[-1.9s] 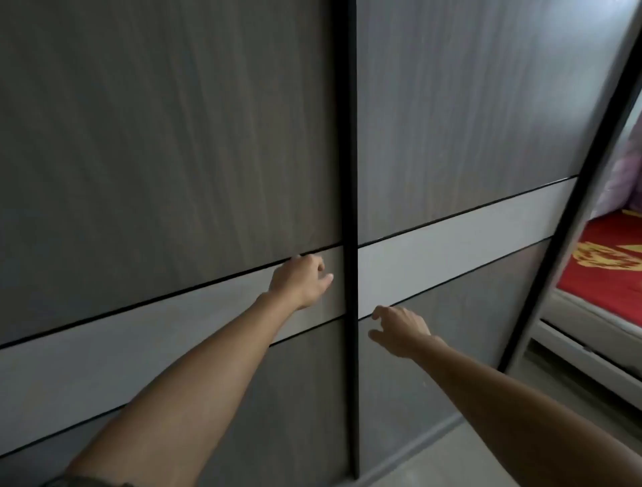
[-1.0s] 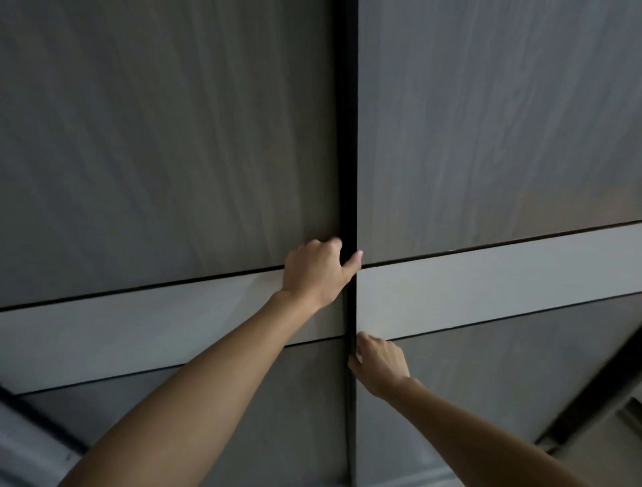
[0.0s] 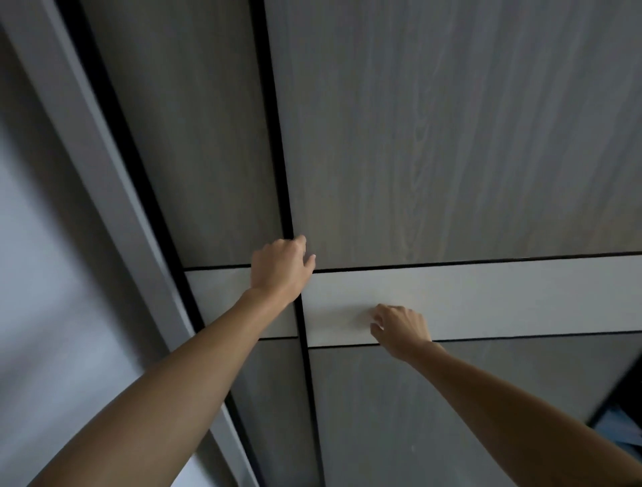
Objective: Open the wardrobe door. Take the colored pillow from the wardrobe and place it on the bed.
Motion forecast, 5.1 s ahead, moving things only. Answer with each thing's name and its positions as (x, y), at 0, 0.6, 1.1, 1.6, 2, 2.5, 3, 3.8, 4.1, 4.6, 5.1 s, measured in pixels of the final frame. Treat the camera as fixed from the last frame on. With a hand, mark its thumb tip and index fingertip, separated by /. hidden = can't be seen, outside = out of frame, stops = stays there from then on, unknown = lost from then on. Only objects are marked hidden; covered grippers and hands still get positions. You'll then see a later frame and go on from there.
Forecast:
grey sliding wardrobe door with white stripe: (466, 251) (389, 244) (519, 413) stops
multicolored patterned pillow: hidden hidden hidden (566, 396) (566, 396) (566, 396) (566, 396) (543, 401) (550, 401) (558, 404) (635, 428)
left hand: (311, 253)/(296, 259) (226, 274)/(221, 263) (308, 290)/(302, 290) (617, 376)/(597, 369) outside (611, 432)/(598, 426) (517, 405)/(504, 395) (492, 393)/(487, 394) (492, 384)/(490, 386) (498, 392)/(494, 399) (555, 406)/(541, 413)
right hand: (376, 322)/(381, 322) (325, 319)/(324, 316) (398, 341)/(398, 329) outside outside outside (565, 405)/(568, 388) (546, 389)/(545, 386) (556, 384)/(555, 382) (558, 393)/(563, 397) (627, 434)/(641, 444)

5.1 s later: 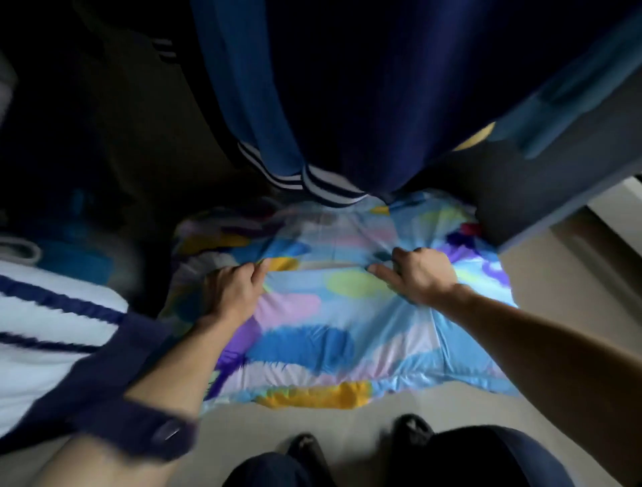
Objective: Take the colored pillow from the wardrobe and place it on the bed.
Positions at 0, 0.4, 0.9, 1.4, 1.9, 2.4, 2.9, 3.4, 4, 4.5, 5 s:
multicolored patterned pillow: (336, 301) outside hidden hidden hidden hidden hidden outside outside outside outside
left hand: (265, 259)/(249, 277) (327, 416)/(292, 397) unknown
right hand: (371, 270)/(400, 268) (545, 360)/(582, 369) unknown

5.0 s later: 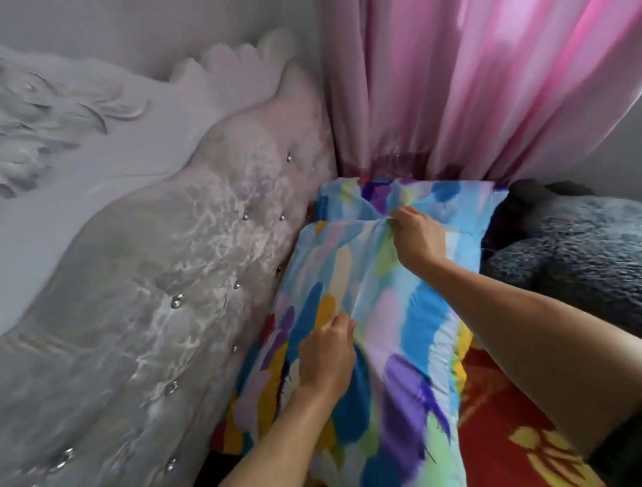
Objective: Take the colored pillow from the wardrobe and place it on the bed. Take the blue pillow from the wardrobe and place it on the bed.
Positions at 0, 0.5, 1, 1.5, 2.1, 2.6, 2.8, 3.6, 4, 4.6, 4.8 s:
multicolored patterned pillow: (366, 326) (362, 325) (371, 312) (369, 311) (371, 302) stops
left hand: (351, 320)/(345, 329) (329, 363)/(283, 340) (310, 316)/(290, 312) (300, 331)/(279, 321) outside/(321, 481) outside unknown
right hand: (396, 222)/(394, 223) (415, 290)/(436, 278) (430, 283)/(455, 273) (413, 294)/(437, 280) (445, 455)/(457, 458) outside unknown

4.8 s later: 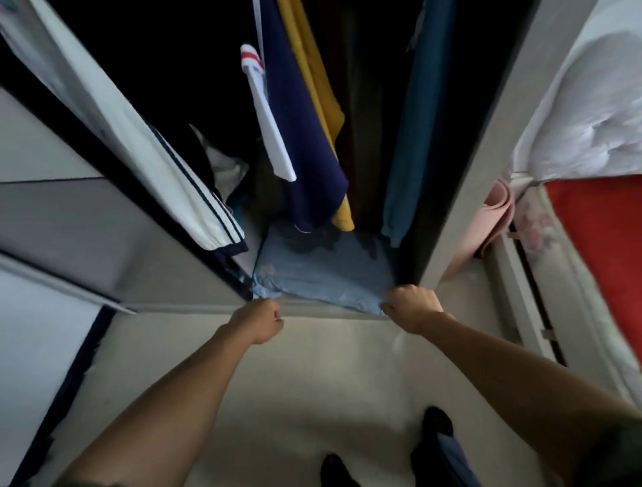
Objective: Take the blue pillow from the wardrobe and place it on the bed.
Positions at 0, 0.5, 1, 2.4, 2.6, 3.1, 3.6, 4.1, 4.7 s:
plain blue pillow: (326, 266) (326, 266) (326, 266) (321, 284) (320, 291) (302, 300) (296, 377) (487, 451) outside
left hand: (284, 321)/(280, 320) (286, 290)/(287, 292) (295, 272)/(293, 261) (293, 271)/(296, 269) (295, 269)/(296, 268) (274, 273)/(276, 271) (295, 307)/(292, 307) (463, 344)/(458, 342) outside
right hand: (382, 301)/(390, 301) (352, 288)/(360, 284) (341, 271)/(349, 254) (342, 276)/(347, 279) (341, 288)/(346, 294) (333, 288)/(342, 299) (365, 376)/(370, 386) outside outside

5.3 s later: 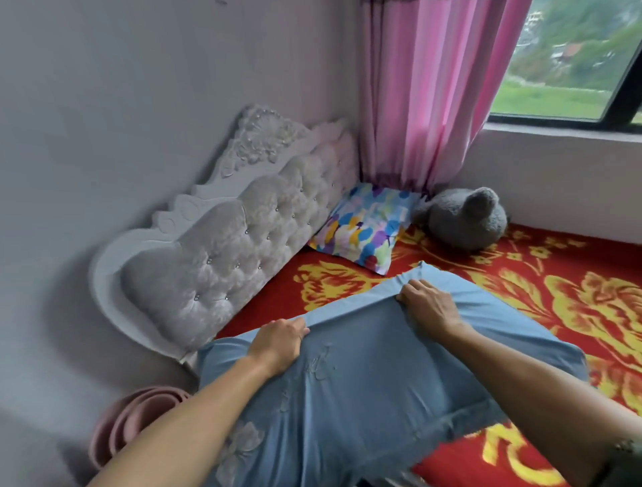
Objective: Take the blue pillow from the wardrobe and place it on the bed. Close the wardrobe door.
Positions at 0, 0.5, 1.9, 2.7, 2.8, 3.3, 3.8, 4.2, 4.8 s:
plain blue pillow: (371, 382) (313, 256) (311, 275) (311, 278) (308, 277) (189, 440) stops
left hand: (306, 325)/(297, 334) (287, 274)/(281, 283) (288, 280)/(276, 274) (279, 282)/(275, 278) (281, 285)/(278, 284) (244, 301)/(246, 303) (241, 349)/(243, 350) outside unknown
right hand: (399, 298)/(407, 300) (351, 243)/(357, 246) (345, 254)/(358, 249) (347, 263)/(357, 261) (341, 272)/(346, 268) (301, 283)/(306, 282) (308, 317)/(311, 314) (281, 395)/(283, 392) outside

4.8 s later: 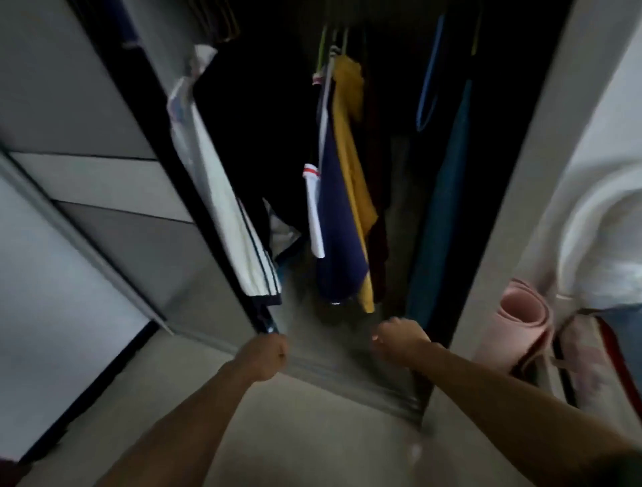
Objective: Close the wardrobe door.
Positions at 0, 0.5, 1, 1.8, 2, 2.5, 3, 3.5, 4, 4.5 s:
grey sliding wardrobe door with white stripe: (100, 171) (100, 171) (100, 171) (140, 121) (162, 118) (228, 105) (282, 101) (344, 81) (382, 72) (377, 94)
left hand: (281, 355)/(285, 357) (133, 296)/(138, 296) (136, 150)/(136, 153) (146, 110)/(147, 123) (169, 111)/(174, 120) (253, 110)/(257, 116) (347, 112)/(339, 123) (434, 123)/(427, 123) (531, 117)/(505, 116) (552, 100)/(526, 99)
right hand: (372, 343)/(375, 343) (220, 285)/(226, 281) (188, 230)/(201, 229) (193, 207)/(211, 215) (213, 208)/(229, 217) (282, 219)/(302, 231) (411, 239)/(421, 259) (499, 252)/(527, 229) (510, 274)/(520, 244) (498, 264)/(501, 256)

